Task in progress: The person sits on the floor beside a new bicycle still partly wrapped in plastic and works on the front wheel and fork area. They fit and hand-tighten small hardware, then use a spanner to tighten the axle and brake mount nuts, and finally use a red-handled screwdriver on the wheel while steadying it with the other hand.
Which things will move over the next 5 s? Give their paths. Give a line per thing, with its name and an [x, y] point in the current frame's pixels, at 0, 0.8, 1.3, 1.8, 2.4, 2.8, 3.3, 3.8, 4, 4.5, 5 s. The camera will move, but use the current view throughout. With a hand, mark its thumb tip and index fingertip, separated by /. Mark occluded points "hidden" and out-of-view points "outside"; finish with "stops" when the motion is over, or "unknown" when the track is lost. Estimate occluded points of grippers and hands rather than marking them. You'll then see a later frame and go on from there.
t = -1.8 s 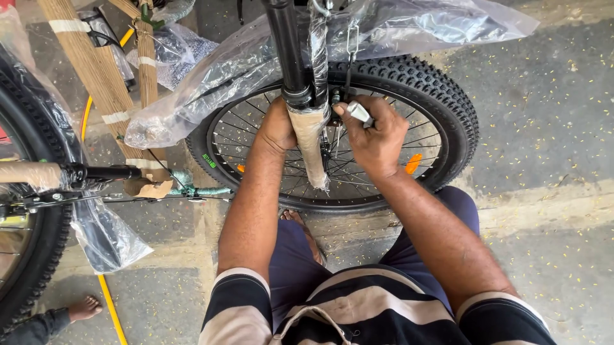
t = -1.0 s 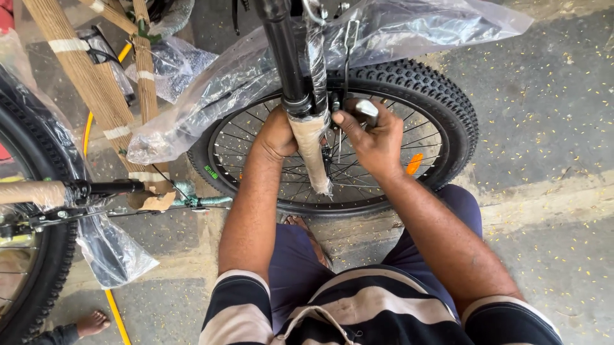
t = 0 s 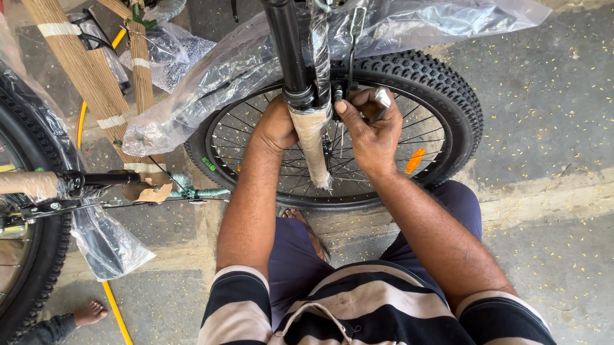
silver ring spanner: [381, 102] [380, 118] [377, 113] [472, 112] [467, 209] [463, 150] hidden hidden hidden [593, 103] [529, 138]
bicycle front wheel with fork: [333, 133] [333, 133] [333, 133] [328, 139] [350, 169] [344, 182] [338, 183] [340, 175] [346, 177] [364, 181] [358, 162]
plastic-wrapped front mudguard: [326, 40] [326, 40] [326, 40] [325, 36] [351, 72] [328, 94] [316, 91] [320, 80] [336, 77] [339, 93] [351, 68]
left hand: [310, 86]/[324, 89] [316, 85]/[332, 90] [316, 83]/[334, 92] [314, 82]/[340, 85] [243, 99]/[269, 82] [247, 98]/[272, 74] [244, 85]/[264, 59] [226, 107]/[182, 74] [394, 155]/[422, 99] [410, 188]/[428, 169] [299, 98]/[279, 82]
right hand: [342, 105]/[356, 103] [355, 119]/[336, 97] [350, 117]/[339, 97] [444, 86]/[446, 80] [448, 185]/[441, 172] [412, 112]/[393, 123] [352, 74]/[342, 63] [363, 82]/[354, 61] [376, 72]/[359, 53] [442, 89]/[399, 70] [458, 108]/[445, 99]

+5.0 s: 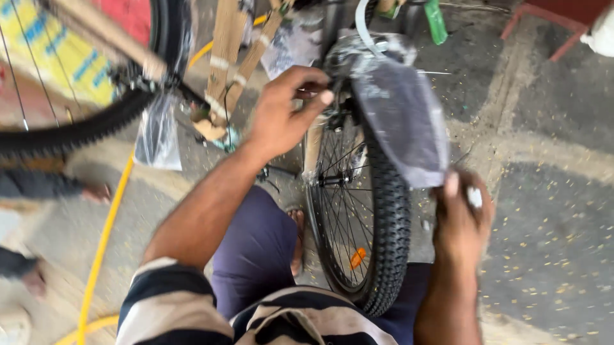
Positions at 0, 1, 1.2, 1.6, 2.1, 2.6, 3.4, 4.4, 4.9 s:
silver ring spanner: [474, 197] [419, 193] [395, 135] [383, 143] [334, 221] [303, 271] stops
bicycle front wheel with fork: [357, 187] [342, 163] [337, 159] stops
plastic-wrapped front mudguard: [389, 105] [365, 71] stops
left hand: [333, 92]/[327, 76] [344, 83]/[365, 99] [352, 91]/[371, 107] [350, 94]/[370, 110] [339, 86]/[374, 109] [341, 83]/[367, 101] [319, 129]/[317, 119] [352, 143]/[361, 140] [346, 140]/[353, 146]
right hand: [453, 177]/[449, 169] [389, 175]/[387, 160] [352, 129]/[356, 117] [354, 131]/[349, 112] [310, 232]/[318, 218] [353, 112]/[376, 87] [359, 137]/[352, 112] [364, 131]/[362, 120] [365, 134]/[365, 124]

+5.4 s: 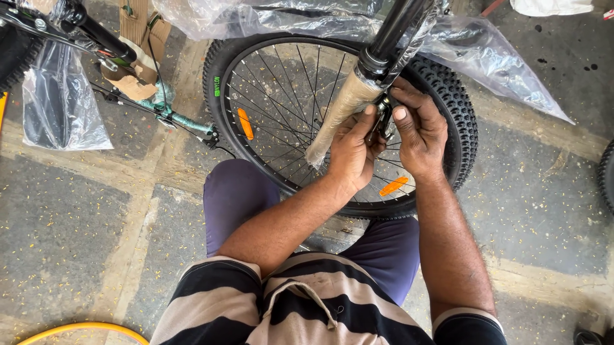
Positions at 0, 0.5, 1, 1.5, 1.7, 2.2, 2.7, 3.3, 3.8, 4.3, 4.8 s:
black brake pad: [390, 99] [389, 98] [389, 99] [390, 100] [390, 101] [389, 97] [384, 94] [424, 106] [365, 167] [373, 175] [373, 176]
small metal nut and washers: hidden hidden hidden hidden hidden hidden hidden [355, 151] [348, 175] stops
left hand: [369, 108]/[372, 120] [371, 110]/[374, 112] [370, 113]/[370, 114] [369, 110]/[376, 110] [374, 110]/[378, 114] [371, 110]/[380, 110] [366, 110]/[375, 109] [349, 147]/[360, 150] [349, 153]/[360, 155] [351, 156]/[365, 151] [350, 157]/[366, 157]
right hand: [397, 109]/[396, 96] [396, 110]/[395, 96] [395, 110]/[395, 96] [393, 116]/[394, 94] [392, 109]/[390, 93] [388, 105]/[391, 87] [385, 104]/[392, 85] [418, 113]/[430, 106] [368, 173]/[372, 158] [371, 180]/[366, 162] [368, 178]/[368, 166]

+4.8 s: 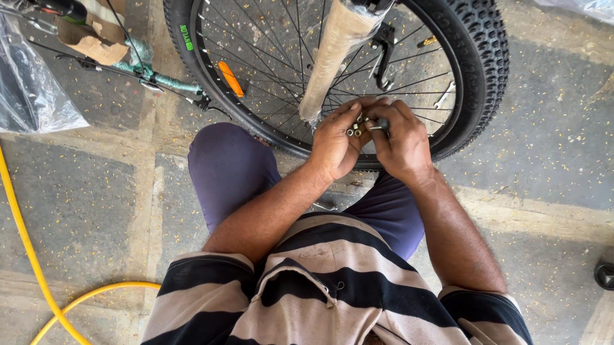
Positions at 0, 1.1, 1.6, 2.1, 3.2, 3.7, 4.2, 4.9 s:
black brake pad: [380, 125] [387, 121] [381, 125] [375, 141] [405, 123] [390, 128] [383, 133] [392, 131]
left hand: [353, 105]/[371, 102] [358, 108]/[369, 108] [367, 118]/[372, 120] [340, 96]/[375, 95] [366, 113]/[379, 114] [370, 119]/[368, 124] [365, 116]/[365, 118] [372, 123]/[376, 113]
right hand: [374, 128]/[374, 114] [382, 130]/[387, 113] [373, 133]/[380, 111] [373, 153]/[373, 134] [391, 123]/[392, 120] [383, 130]/[386, 119] [373, 138]/[382, 122] [381, 134]/[391, 121]

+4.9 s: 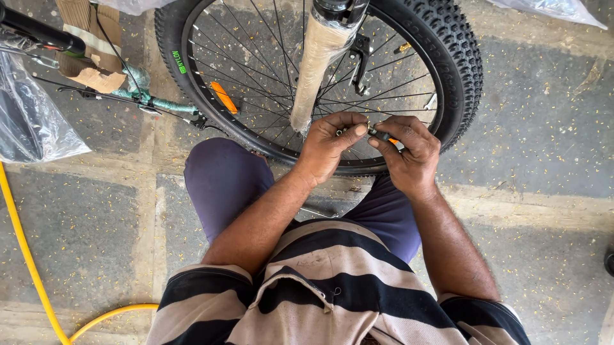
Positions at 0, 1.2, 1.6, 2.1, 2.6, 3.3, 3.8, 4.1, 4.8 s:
black brake pad: [381, 135] [375, 28] [376, 33] hidden hidden hidden hidden hidden hidden
left hand: [361, 129]/[365, 120] [363, 100]/[353, 67] [388, 48]/[370, 22] [406, 18]/[376, 13] outside outside outside outside outside
right hand: [371, 139]/[378, 126] [386, 49]/[393, 40] [374, 37]/[382, 27] [381, 26]/[394, 18] [378, 24]/[390, 11] [375, 34]/[387, 22] [371, 23]/[379, 7] [373, 20]/[380, 4] [374, 26]/[378, 9]

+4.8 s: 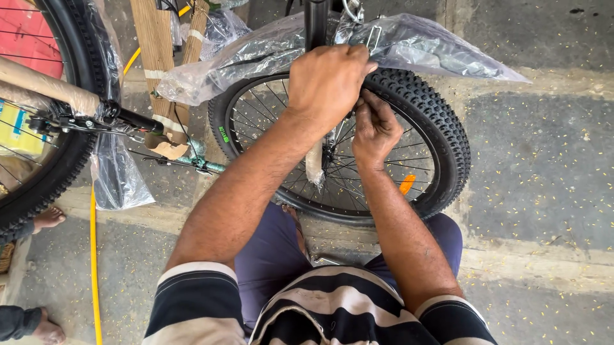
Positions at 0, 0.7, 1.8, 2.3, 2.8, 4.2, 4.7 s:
bicycle front wheel with fork: [339, 147] [339, 147] [339, 147] [336, 149] [335, 173] [327, 180] [328, 179]
plastic-wrapped front mudguard: [341, 43] [341, 43] [341, 43] [344, 49] [353, 89] [338, 85] [363, 89]
left hand: [377, 67]/[353, 63] [369, 72]/[348, 71] [352, 70]/[340, 60] [324, 71]/[292, 49] [279, 70]/[261, 37] [290, 89]/[284, 80] [297, 89]/[289, 82]
right hand: [363, 97]/[364, 84] [361, 92]/[364, 86] [400, 128]/[406, 121] [432, 148]/[458, 133] [415, 211]/[403, 191] [366, 95]/[365, 63] [406, 76]/[393, 70]

